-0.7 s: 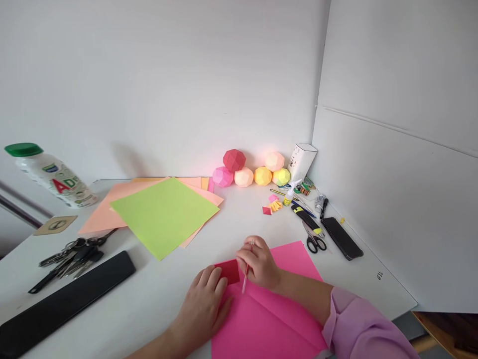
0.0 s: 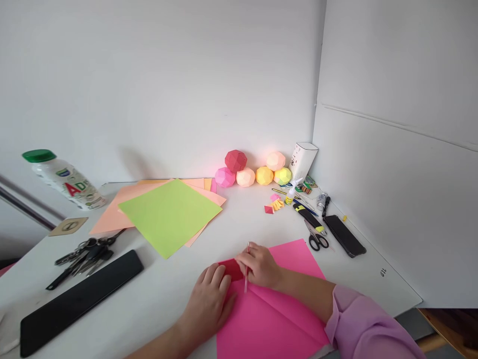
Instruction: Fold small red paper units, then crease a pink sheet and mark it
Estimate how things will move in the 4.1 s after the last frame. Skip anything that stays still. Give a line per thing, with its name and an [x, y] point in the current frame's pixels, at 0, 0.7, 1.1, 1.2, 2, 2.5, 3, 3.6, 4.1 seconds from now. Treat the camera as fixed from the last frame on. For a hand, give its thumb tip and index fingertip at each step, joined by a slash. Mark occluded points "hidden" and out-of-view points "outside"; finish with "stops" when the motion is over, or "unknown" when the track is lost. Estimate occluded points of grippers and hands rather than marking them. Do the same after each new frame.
red pen: [246, 270] [247, 260] [248, 283] [248, 276] [246, 275] [246, 275] [249, 260] [243, 274] [243, 273]
left hand: [231, 289]/[233, 287] [231, 290]/[233, 285] [229, 290]/[234, 285] [229, 290]/[233, 286] [230, 288]/[232, 285] [228, 293]/[232, 283] [232, 292]/[231, 278] [228, 296]/[228, 280] [224, 316]/[213, 280]
right hand: [245, 261]/[240, 268] [249, 249]/[242, 250] [243, 272]/[240, 279] [243, 269]/[242, 277] [241, 269]/[239, 271] [241, 267]/[240, 272] [239, 256]/[237, 261] [234, 269]/[228, 273] [234, 269]/[228, 274]

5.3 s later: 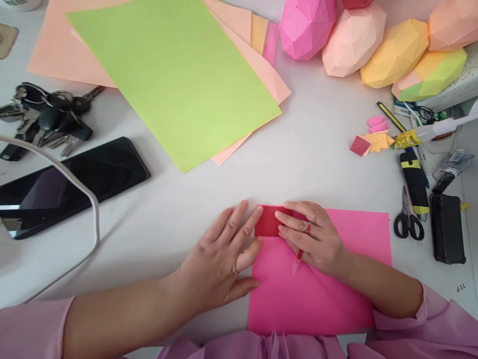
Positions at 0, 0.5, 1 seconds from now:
left hand: [261, 282]/[262, 241] [261, 287]/[268, 236] [272, 273]/[273, 232]

